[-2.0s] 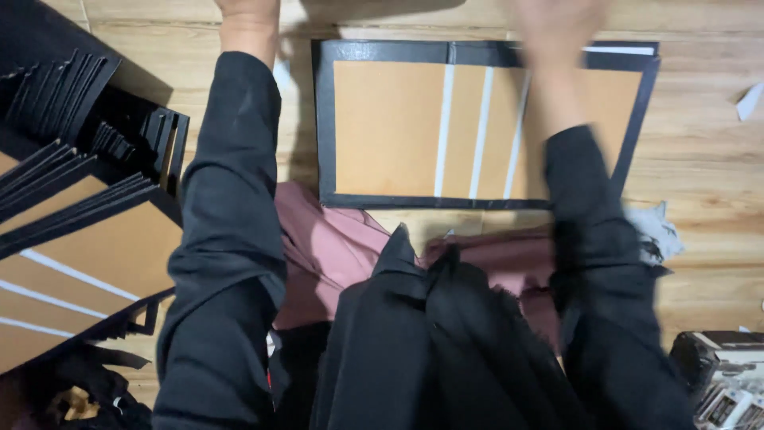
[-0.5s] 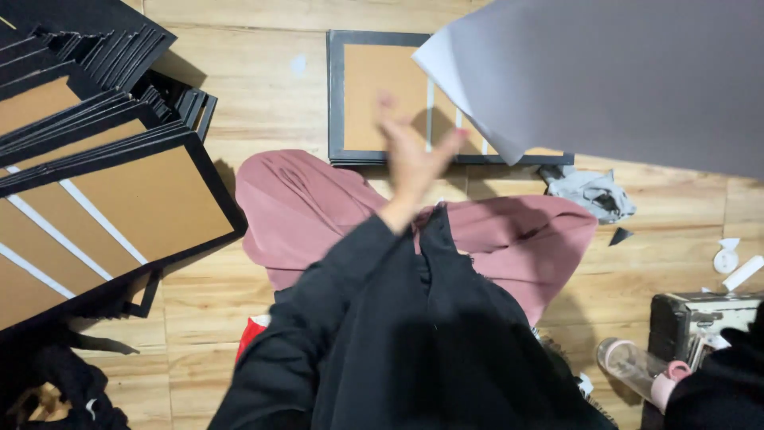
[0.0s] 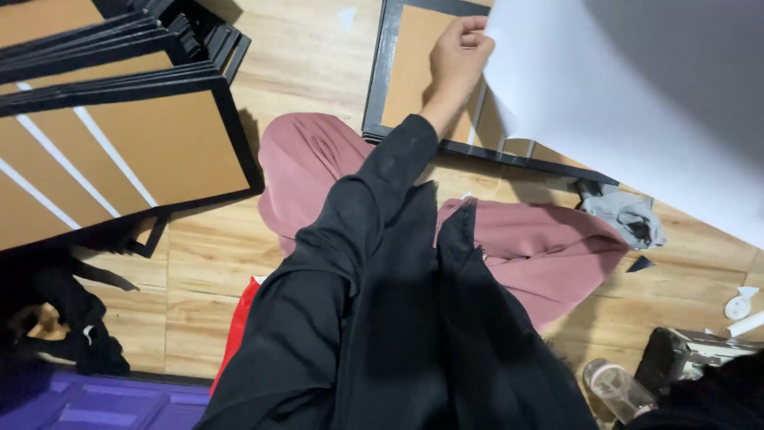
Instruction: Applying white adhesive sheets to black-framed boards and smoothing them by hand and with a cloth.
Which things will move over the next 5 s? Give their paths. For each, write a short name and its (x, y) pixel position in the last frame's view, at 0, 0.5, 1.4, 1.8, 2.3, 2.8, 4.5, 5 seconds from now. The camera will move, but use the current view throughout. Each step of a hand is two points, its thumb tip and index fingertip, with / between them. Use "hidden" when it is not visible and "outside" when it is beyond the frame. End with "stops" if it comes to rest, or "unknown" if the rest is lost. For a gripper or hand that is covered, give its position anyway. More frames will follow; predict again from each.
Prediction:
white adhesive sheet: (645, 96) (565, 102) (536, 87) (532, 90) (538, 85) (531, 91) (526, 90) (524, 98)
left hand: (482, 42)/(482, 26) (420, 40)/(413, 39) (416, 34)/(410, 42) (410, 41)/(405, 45) (407, 41)/(400, 49) (409, 38)/(401, 50) (401, 36)/(394, 44) (417, 25)/(407, 33)

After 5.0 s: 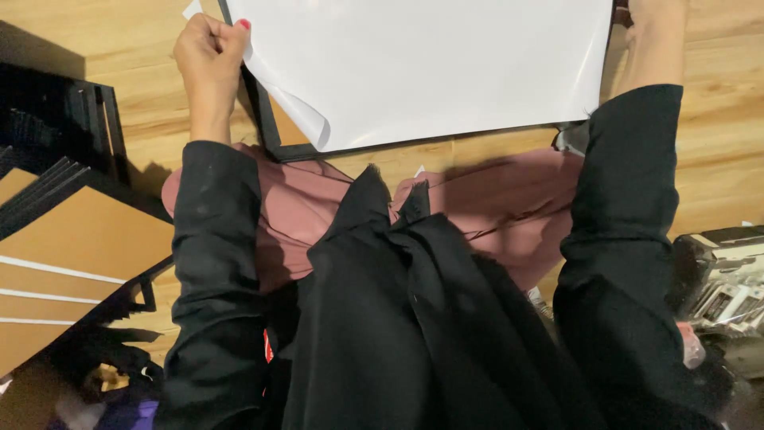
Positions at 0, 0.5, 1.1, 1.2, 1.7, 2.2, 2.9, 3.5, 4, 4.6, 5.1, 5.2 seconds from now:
white adhesive sheet: (424, 57) (442, 13) (426, 28) (429, 31) (428, 32) (427, 39) (426, 45) (413, 36) (405, 31) (399, 22) stops
left hand: (240, 24)/(232, 42) outside (233, 1)/(223, 21) (236, 4)/(224, 23) (239, 8)/(228, 30) (164, 18)/(149, 3) (324, 50)/(261, 16) (402, 46)/outside outside outside outside outside

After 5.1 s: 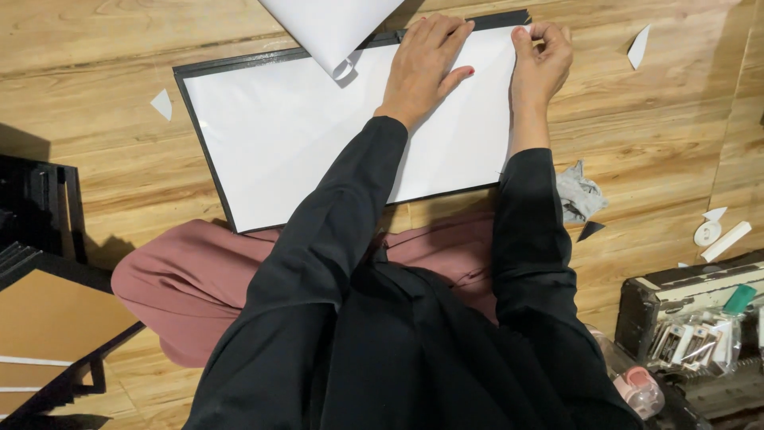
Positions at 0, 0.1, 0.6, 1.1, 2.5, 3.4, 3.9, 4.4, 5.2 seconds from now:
white adhesive sheet: (352, 125) (352, 123) (378, 132) stops
grey cloth: (573, 195) (573, 195) (573, 195) (573, 195) (573, 195) (567, 154) (399, 197) (408, 124) (394, 66)
left hand: (469, 65)/(469, 22) (468, 64)/(468, 21) (463, 45)/(471, 18) (359, 126)/(337, 80) (366, 146)/(344, 106) (305, 166)/(280, 128) (295, 160)/(271, 127) (282, 150)/(255, 114) (269, 148)/(234, 110)
right hand: (520, 31)/(522, 39) (518, 29)/(522, 38) (537, 30)/(547, 21) (461, 107)/(500, 57) (379, 141)/(408, 98) (563, 168)/(584, 149) (354, 245)/(331, 224) (375, 152)/(393, 120) (379, 85)/(382, 56)

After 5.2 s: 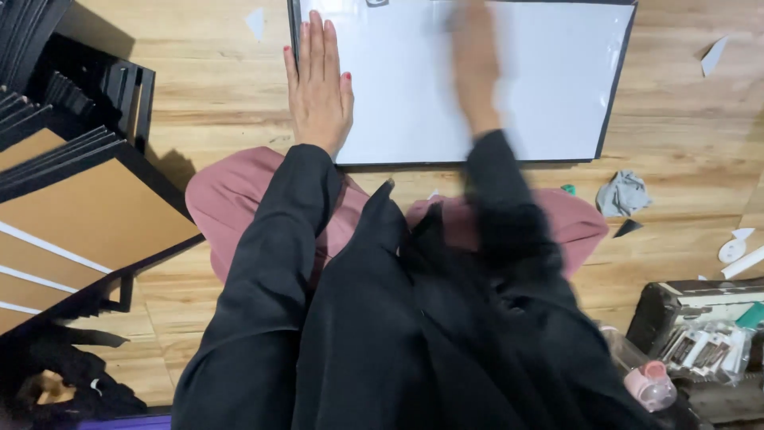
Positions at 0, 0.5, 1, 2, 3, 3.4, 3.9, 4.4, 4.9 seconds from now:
grey cloth: (472, 24) (435, 33) (619, 110) (452, 29) (525, 22) (399, 30) (350, 31) (333, 79) (336, 132)
left hand: (344, 76)/(326, 25) (340, 72)/(323, 19) (341, 71)/(324, 20) (341, 65)/(317, 16) (340, 67)/(320, 16) (338, 65)/(317, 16) (272, 57)/(266, 9) (212, 82)/(248, 20) (250, 66)/(276, 21)
right hand: (454, 39)/(468, 8) (420, 47)/(439, 13) (609, 107)/(641, 99) (422, 30)/(413, 5) (507, 52)/(508, 37) (379, 15)/outside (323, 18)/outside (320, 103)/(303, 86) (316, 167)/(307, 151)

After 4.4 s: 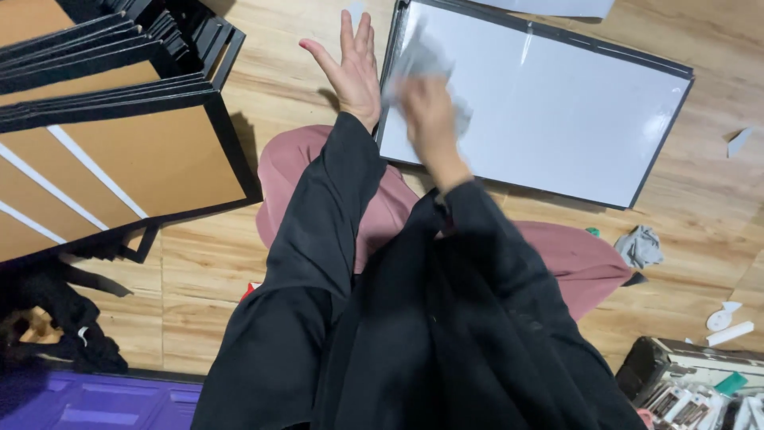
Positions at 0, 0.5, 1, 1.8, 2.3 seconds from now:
black-framed brown board: (528, 105) (528, 105) (528, 105) (532, 84) (553, 67)
grey cloth: (427, 78) (412, 127) (656, 165) (646, 217) (646, 217)
left hand: (305, 52)/(350, 6) (347, 47)/(379, 13) (410, 68)/(375, 31) (397, 60)/(341, 29) (232, 103)/(212, 25)
right hand: (406, 97)/(400, 77) (386, 156)/(382, 138) (647, 171)/(662, 164) (643, 150)/(668, 145) (633, 132)/(685, 115)

